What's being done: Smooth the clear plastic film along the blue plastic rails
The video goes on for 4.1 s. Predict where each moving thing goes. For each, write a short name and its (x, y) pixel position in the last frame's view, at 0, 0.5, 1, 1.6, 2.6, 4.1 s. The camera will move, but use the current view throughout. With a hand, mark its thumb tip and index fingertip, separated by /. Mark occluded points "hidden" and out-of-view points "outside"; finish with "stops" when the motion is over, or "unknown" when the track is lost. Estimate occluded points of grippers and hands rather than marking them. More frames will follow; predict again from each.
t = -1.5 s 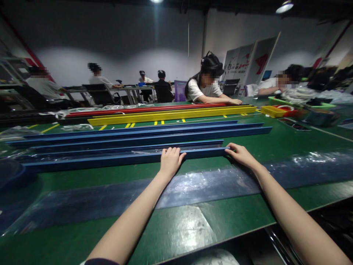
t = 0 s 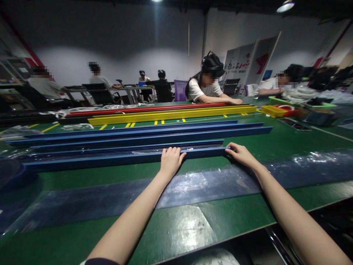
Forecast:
blue plastic rail lined with clear film: (130, 156) (130, 156) (130, 156) (130, 156) (126, 157) (144, 156)
right hand: (226, 149)/(226, 151) (226, 149)/(226, 152) (226, 149)/(228, 151) (225, 150)/(224, 147) (193, 151)/(190, 153) (200, 155)/(200, 153)

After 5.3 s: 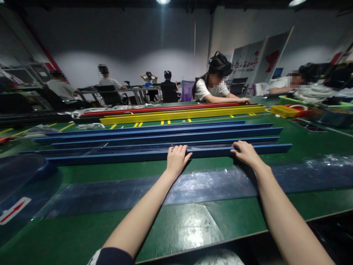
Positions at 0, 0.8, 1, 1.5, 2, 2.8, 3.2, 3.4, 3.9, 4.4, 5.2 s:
blue plastic rail lined with clear film: (163, 152) (163, 153) (163, 153) (163, 153) (170, 152) stops
right hand: (232, 150)/(232, 150) (212, 153)/(213, 151) (212, 152)/(213, 151) (212, 152)/(213, 151) (223, 152)/(223, 150) (216, 152)/(218, 152) (216, 152)/(218, 152) (216, 153)/(219, 152) (216, 152)/(219, 152) (212, 152)/(211, 150) (208, 150)/(208, 152)

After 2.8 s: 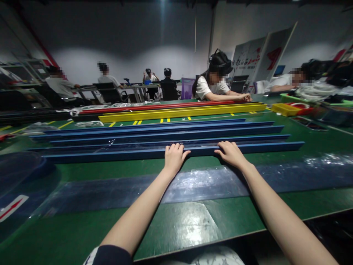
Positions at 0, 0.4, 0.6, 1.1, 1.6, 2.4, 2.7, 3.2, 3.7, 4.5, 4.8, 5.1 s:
blue plastic rail lined with clear film: (168, 150) (168, 150) (168, 151) (169, 151) (168, 150) (171, 150) (180, 150) (184, 150) stops
right hand: (215, 151)/(218, 151) (216, 151)/(218, 151) (216, 151)/(218, 151) (216, 151)/(218, 151) (212, 151)/(211, 148) (208, 149)/(207, 150) (221, 149)/(220, 150) (226, 149)/(225, 150) (226, 149)/(225, 150) (213, 150)/(217, 149) (202, 152)/(202, 151) (203, 150)/(203, 151)

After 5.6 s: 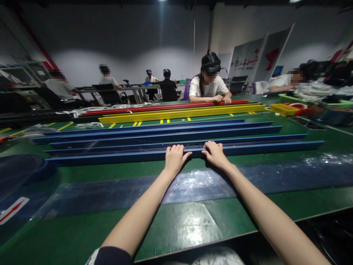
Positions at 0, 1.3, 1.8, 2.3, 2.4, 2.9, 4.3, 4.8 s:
blue plastic rail lined with clear film: (184, 152) (198, 150) stops
right hand: (204, 150)/(204, 151) (227, 149)/(227, 149) (215, 149)/(219, 150) (212, 149)/(214, 151) stops

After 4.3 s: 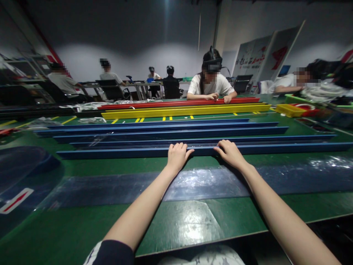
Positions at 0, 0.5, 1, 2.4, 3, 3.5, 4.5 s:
blue plastic rail lined with clear film: (202, 149) (202, 149) (201, 149) (212, 149) (213, 149) (214, 149) (225, 149)
left hand: (194, 150)/(187, 150) (193, 150)/(186, 150) (193, 150)/(186, 150) (191, 148)/(187, 150) (190, 148)/(186, 151) (190, 148)/(186, 151) (182, 152)/(177, 151)
right hand: (215, 148)/(217, 150) (215, 148)/(217, 150) (215, 148)/(217, 150) (218, 149)/(218, 150) (208, 152)/(204, 149) (206, 150)/(203, 150) (220, 150)/(217, 151)

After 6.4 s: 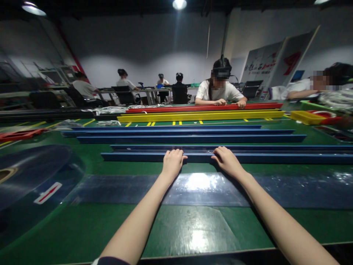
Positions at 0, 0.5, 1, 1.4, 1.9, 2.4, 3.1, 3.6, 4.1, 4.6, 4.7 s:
blue plastic rail lined with clear film: (237, 155) (237, 155) (238, 155) (243, 156) stops
left hand: (186, 156)/(182, 158) (186, 156)/(182, 158) (187, 157)/(183, 157) (181, 157)/(177, 155) (172, 158)/(168, 158) (172, 158)/(168, 159) (173, 158)/(168, 158) (172, 158)/(168, 155) (172, 158)/(166, 157) stops
right hand: (212, 156)/(213, 157) (212, 156)/(213, 157) (211, 156)/(214, 156) (217, 156)/(218, 157) (221, 157)/(223, 157) (202, 159)/(205, 157) (198, 158)/(200, 158) stops

